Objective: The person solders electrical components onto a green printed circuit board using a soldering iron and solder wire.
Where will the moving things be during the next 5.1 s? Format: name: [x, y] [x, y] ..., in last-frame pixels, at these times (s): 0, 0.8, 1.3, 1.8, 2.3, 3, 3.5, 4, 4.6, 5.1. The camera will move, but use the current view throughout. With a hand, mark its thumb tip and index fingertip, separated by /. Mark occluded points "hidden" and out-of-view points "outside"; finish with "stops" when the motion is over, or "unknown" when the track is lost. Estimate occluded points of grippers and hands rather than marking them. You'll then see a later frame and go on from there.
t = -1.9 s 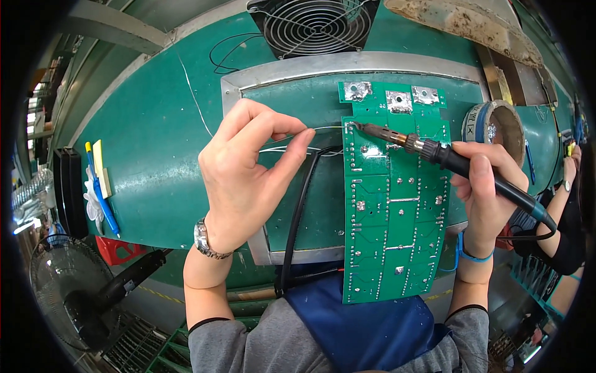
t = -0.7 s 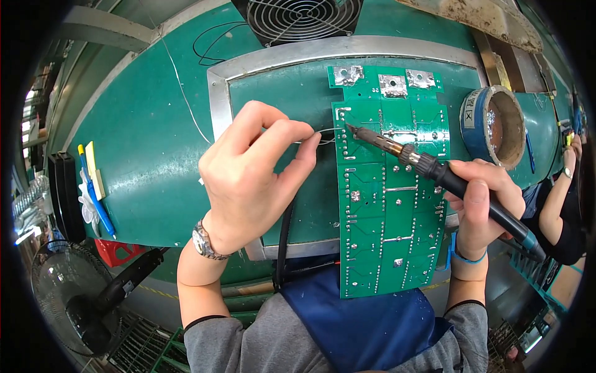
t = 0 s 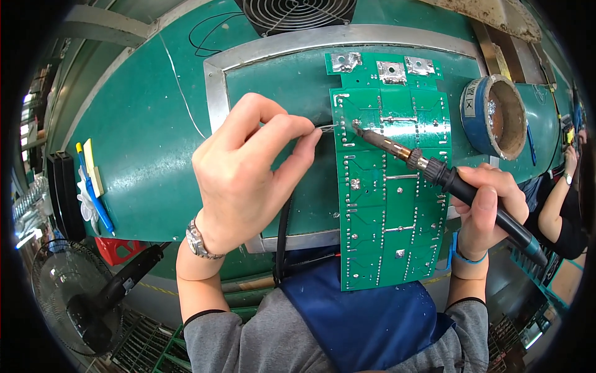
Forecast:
black soldering iron: [449, 181] [443, 196] [440, 213] [437, 213] [444, 219] [440, 245] [429, 248] [425, 260] [422, 275] [421, 289]
thin silver solder wire: [200, 133] [213, 140] [216, 144] [220, 155] [214, 166] [218, 190] [225, 191] [223, 203] [227, 215] [225, 227]
left hand: [300, 137]/[301, 128] [315, 158]/[320, 149] [314, 165]/[323, 155] [319, 189]/[327, 177] [312, 193]/[320, 180] [314, 220]/[324, 210] [319, 222]/[332, 211] [317, 241]/[332, 233] [318, 253]/[334, 244] [310, 269]/[333, 260]
right hand: [473, 186]/[463, 165] [466, 202]/[460, 181] [461, 223]/[457, 206] [463, 223]/[455, 202] [466, 227]/[459, 210] [463, 254]/[458, 234] [451, 256]/[445, 241] [445, 270]/[442, 255] [440, 287]/[439, 269] [443, 301]/[437, 282]

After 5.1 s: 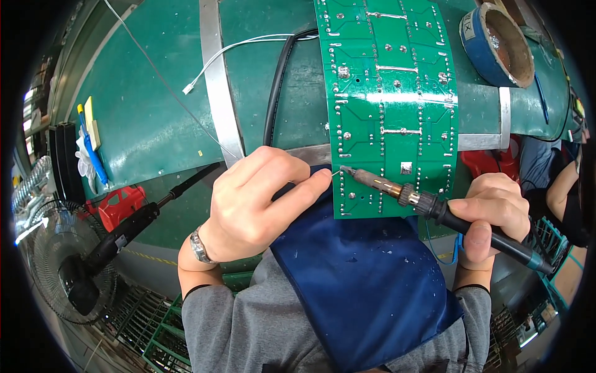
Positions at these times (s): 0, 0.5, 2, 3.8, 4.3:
black soldering iron: [440, 210] [448, 226] [440, 242] [408, 55] [418, 80]
thin silver solder wire: [202, 127] [200, 139] [203, 158] [202, 19] [195, 21]
left hand: [299, 189]/[325, 171] [301, 198]/[318, 185] [303, 208]/[318, 196] [292, 24]/[304, 8] [292, 36]/[296, 22]
right hand: [471, 224]/[458, 203] [478, 249]/[467, 220] [468, 264]/[457, 236] [425, 77]/[428, 47] [434, 104]/[439, 74]

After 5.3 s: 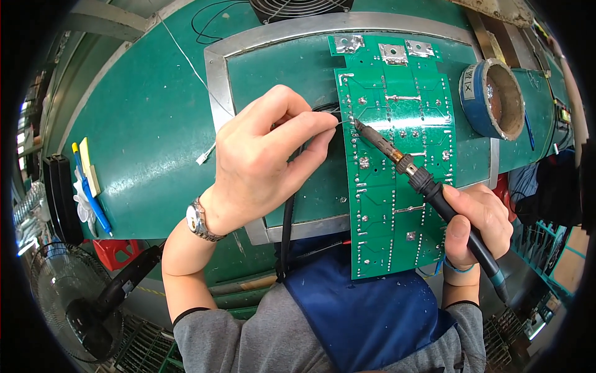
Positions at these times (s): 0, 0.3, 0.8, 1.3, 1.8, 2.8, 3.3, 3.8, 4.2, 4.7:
black soldering iron: [431, 192] [421, 197] [422, 220] [423, 237] [423, 252] [413, 270] [422, 284] [406, 282] [409, 295] [400, 294]
thin silver solder wire: [222, 106] [226, 106] [217, 121] [223, 123] [214, 122] [219, 144] [219, 183] [226, 191] [229, 195] [230, 200]
left hand: [312, 129]/[328, 119] [317, 133]/[337, 122] [317, 157]/[340, 144] [323, 172]/[342, 158] [318, 175]/[335, 164] [318, 209]/[341, 198] [323, 249]/[339, 248] [328, 225]/[339, 218] [321, 229]/[335, 223] [320, 236]/[341, 231]
right hand: [445, 212]/[450, 189] [430, 221]/[439, 197] [431, 243]/[439, 218] [432, 265]/[441, 238] [424, 280]/[436, 256] [418, 295]/[425, 277] [425, 309]/[434, 286] [409, 306]/[417, 290] [411, 317]/[419, 301] [402, 319]/[409, 301]

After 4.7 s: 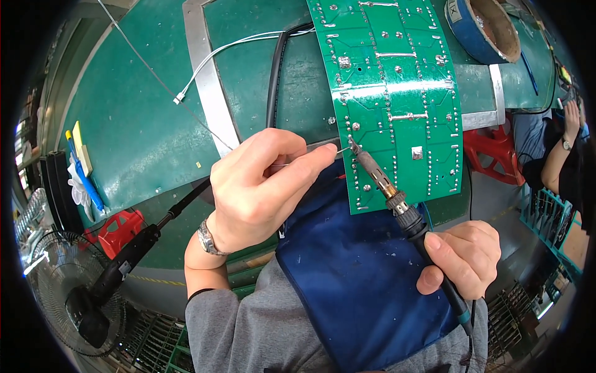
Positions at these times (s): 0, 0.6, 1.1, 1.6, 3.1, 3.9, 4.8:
black soldering iron: [415, 230] [421, 246] [425, 256] [410, 256] [528, 100] [503, 124] [466, 113]
thin silver solder wire: [200, 122] [210, 133] [211, 151] [218, 148] outside outside outside
green printed circuit board: [395, 59] [395, 59] [395, 59] [395, 59] [386, 64] [381, 64] [380, 58]
left hand: [309, 164]/[331, 148] [315, 179]/[332, 169] [309, 201]/[335, 194] [320, 192]/[338, 184] outside outside outside
right hand: [421, 266]/[429, 238] [431, 279]/[435, 254] [429, 289]/[434, 263] [418, 287]/[422, 267] [535, 111]/[539, 95] [535, 146]/[521, 119] [494, 131]/[484, 109]

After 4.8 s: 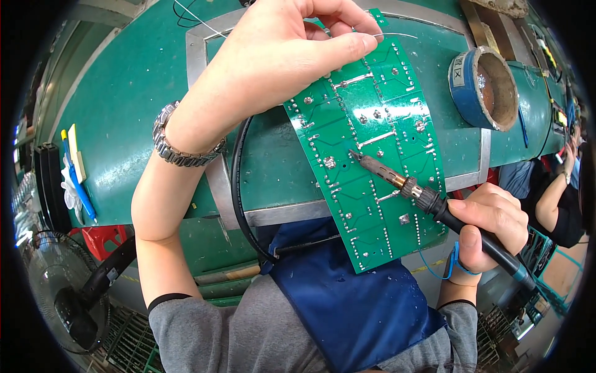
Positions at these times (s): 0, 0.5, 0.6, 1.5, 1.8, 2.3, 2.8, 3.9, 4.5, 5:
black soldering iron: [440, 208] [493, 139] [478, 122] [477, 124] [461, 124] [478, 156] [470, 159] [471, 196] [476, 218] [474, 227]
thin silver solder wire: [222, 35] [228, 44] [226, 48] [230, 56] [239, 58] [248, 63] [252, 66] [263, 75] [266, 84] [281, 85]
left hand: [375, 44]/[374, 42] [352, 48]/[354, 42] [345, 47]/[348, 39] [356, 59]/[361, 52] [366, 74]/[372, 65] [377, 88]/[383, 79] [381, 90]/[390, 81] [390, 128]/[403, 117] [391, 141]/[409, 132] [390, 149]/[416, 140]
right hand: [459, 231]/[458, 203] [515, 157]/[512, 136] [500, 140]/[501, 124] [497, 139]/[500, 125] [483, 143]/[485, 124] [497, 174]/[503, 155] [485, 181]/[493, 159] [483, 223]/[492, 201] [486, 242]/[494, 223] [478, 251]/[488, 233]

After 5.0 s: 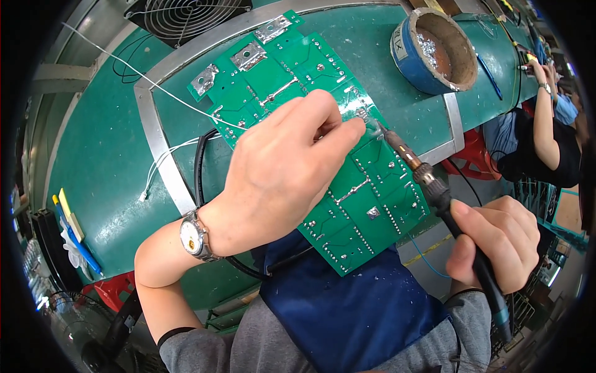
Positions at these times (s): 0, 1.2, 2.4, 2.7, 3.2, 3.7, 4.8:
black soldering iron: [442, 201] [458, 216] [462, 232] [461, 240] [448, 238] [459, 254] [455, 258]
thin silver solder wire: [212, 117] [212, 133] [224, 151] [228, 166] [235, 152] [249, 183] [268, 173]
left hand: [335, 145]/[356, 128] [331, 161]/[361, 145] [339, 196]/[379, 183] [352, 214]/[387, 203] [349, 186]/[383, 176] [360, 233]/[393, 227] [364, 210]/[398, 202]
right hand: [455, 226]/[461, 204] [469, 241]/[475, 218] [469, 260]/[476, 236] [468, 264]/[475, 241] [449, 266]/[458, 243] [463, 280]/[468, 257] [456, 286]/[463, 264]

